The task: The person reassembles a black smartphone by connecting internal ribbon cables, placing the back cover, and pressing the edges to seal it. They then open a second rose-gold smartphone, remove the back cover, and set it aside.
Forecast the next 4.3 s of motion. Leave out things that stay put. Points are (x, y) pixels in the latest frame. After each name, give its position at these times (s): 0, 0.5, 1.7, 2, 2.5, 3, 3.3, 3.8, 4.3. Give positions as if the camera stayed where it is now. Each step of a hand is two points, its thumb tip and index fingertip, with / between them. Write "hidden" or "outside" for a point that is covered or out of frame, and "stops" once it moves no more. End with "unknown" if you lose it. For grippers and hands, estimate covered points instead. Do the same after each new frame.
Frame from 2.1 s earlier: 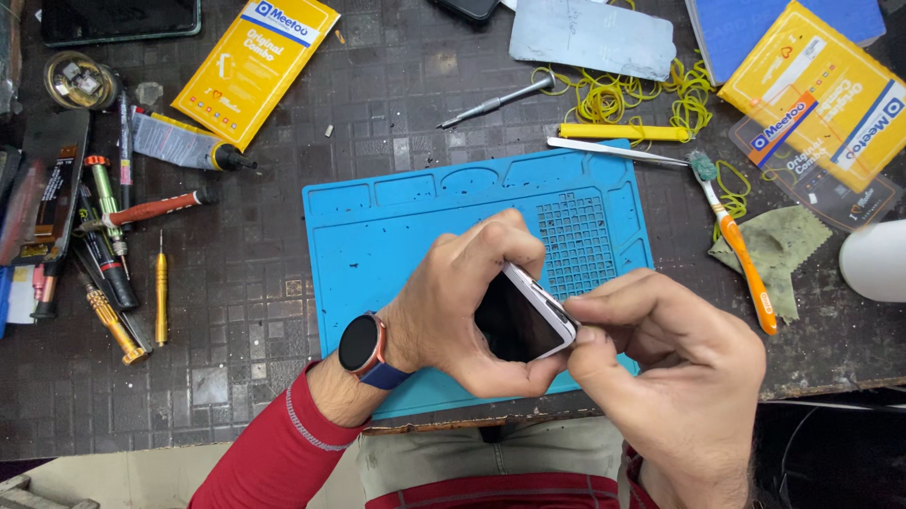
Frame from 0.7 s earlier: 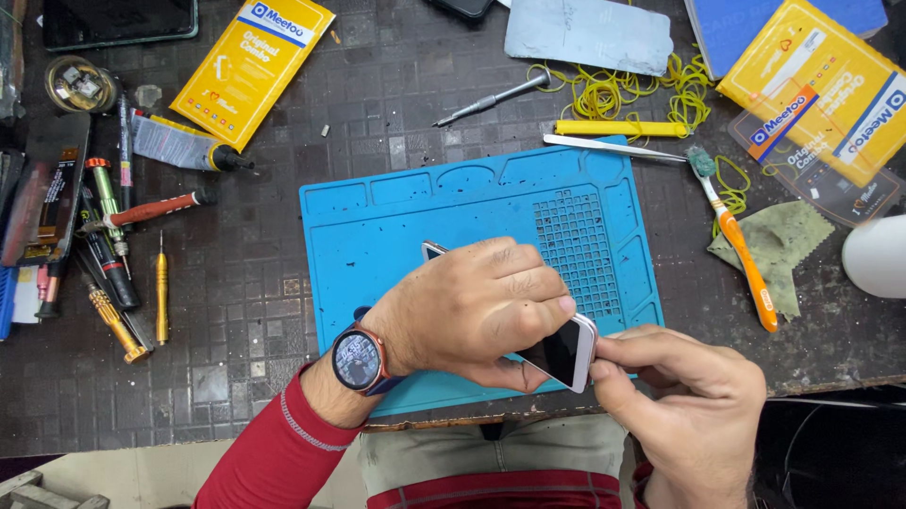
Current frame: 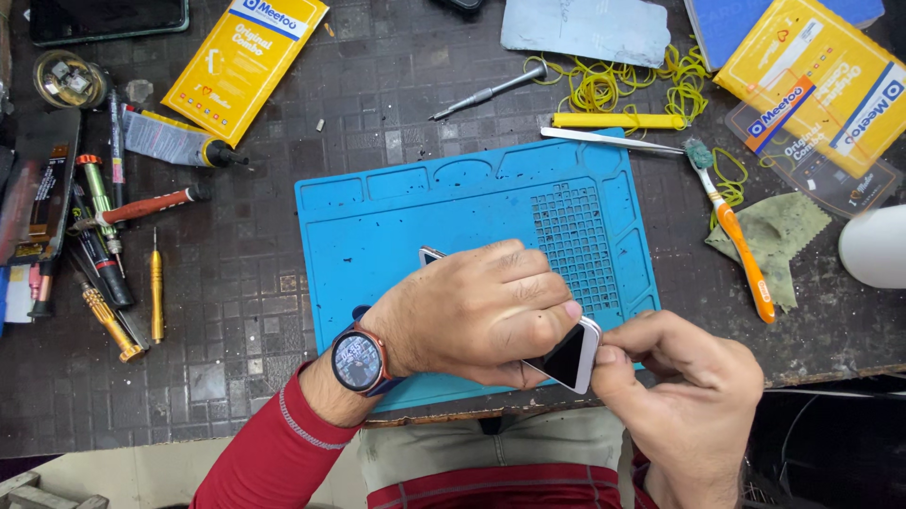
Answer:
white-front smartphone body: (552, 348) (576, 353) (527, 306) (535, 282) (530, 267) (537, 277) (528, 282) (504, 276) (498, 261)
rose-gold phone back cover: hidden hidden (536, 307) (546, 281) (541, 268) (549, 273) (565, 267) (560, 232) (554, 239)
left hand: (547, 385)/(569, 320) (574, 332)/(566, 329) (510, 328)/(521, 254) (538, 316)/(520, 189) (560, 277)/(508, 171) (561, 295)/(530, 196) (553, 296)/(542, 177) (510, 249)/(501, 132) (491, 230)/(506, 136)
right hand: (600, 341)/(604, 339) (611, 341)/(614, 323) (585, 361)/(588, 341) (595, 351)/(598, 314) (587, 351)/(594, 319) (588, 357)/(591, 315) (599, 340)/(605, 301) (615, 310)/(617, 275) (588, 324)/(597, 286)

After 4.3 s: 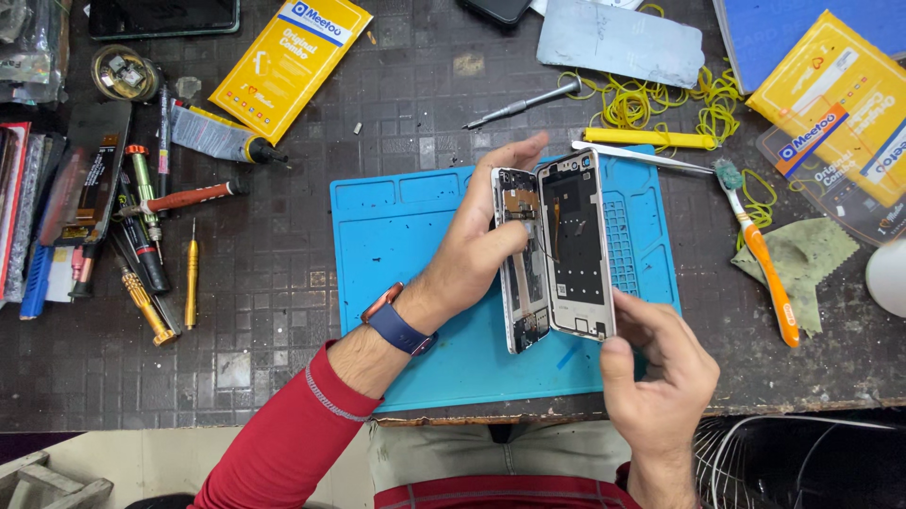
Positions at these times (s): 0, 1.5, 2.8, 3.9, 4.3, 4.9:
white-front smartphone body: (521, 263) (499, 258) (493, 273) (500, 282) stops
rose-gold phone back cover: (576, 245) (563, 259) (554, 294) stops
left hand: (516, 233)/(535, 143) (518, 198)/(533, 167) (533, 207)/(551, 196) (562, 223)/(557, 214) (541, 199)/(559, 205) (515, 246)/(534, 194)
right hand: (607, 329)/(618, 293) (567, 351)/(595, 309) (542, 361)/(563, 326) (550, 357)/(559, 326) stops

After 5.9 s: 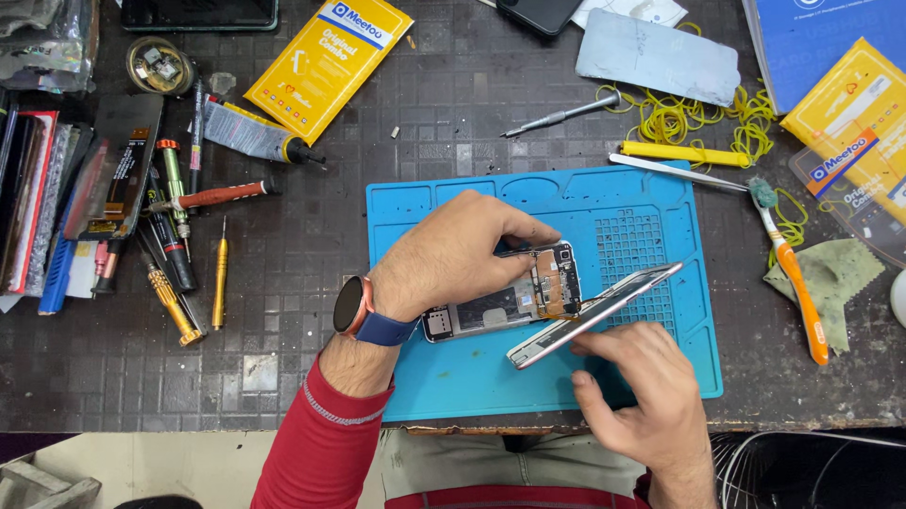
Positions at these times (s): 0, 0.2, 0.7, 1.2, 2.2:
white-front smartphone body: (501, 300) (499, 300) (454, 319) stops
rose-gold phone back cover: (595, 314) (591, 310) (562, 281) (557, 283) (555, 278)
left hand: (532, 262)/(557, 235) (547, 256)/(554, 240) (576, 300)/(566, 246) (546, 257)/(560, 234) (561, 293)/(543, 237)
right hand: (580, 372)/(583, 340) (576, 369)/(580, 335) (577, 367)/(572, 324) (599, 330)/(642, 270) (606, 294)/(639, 258)

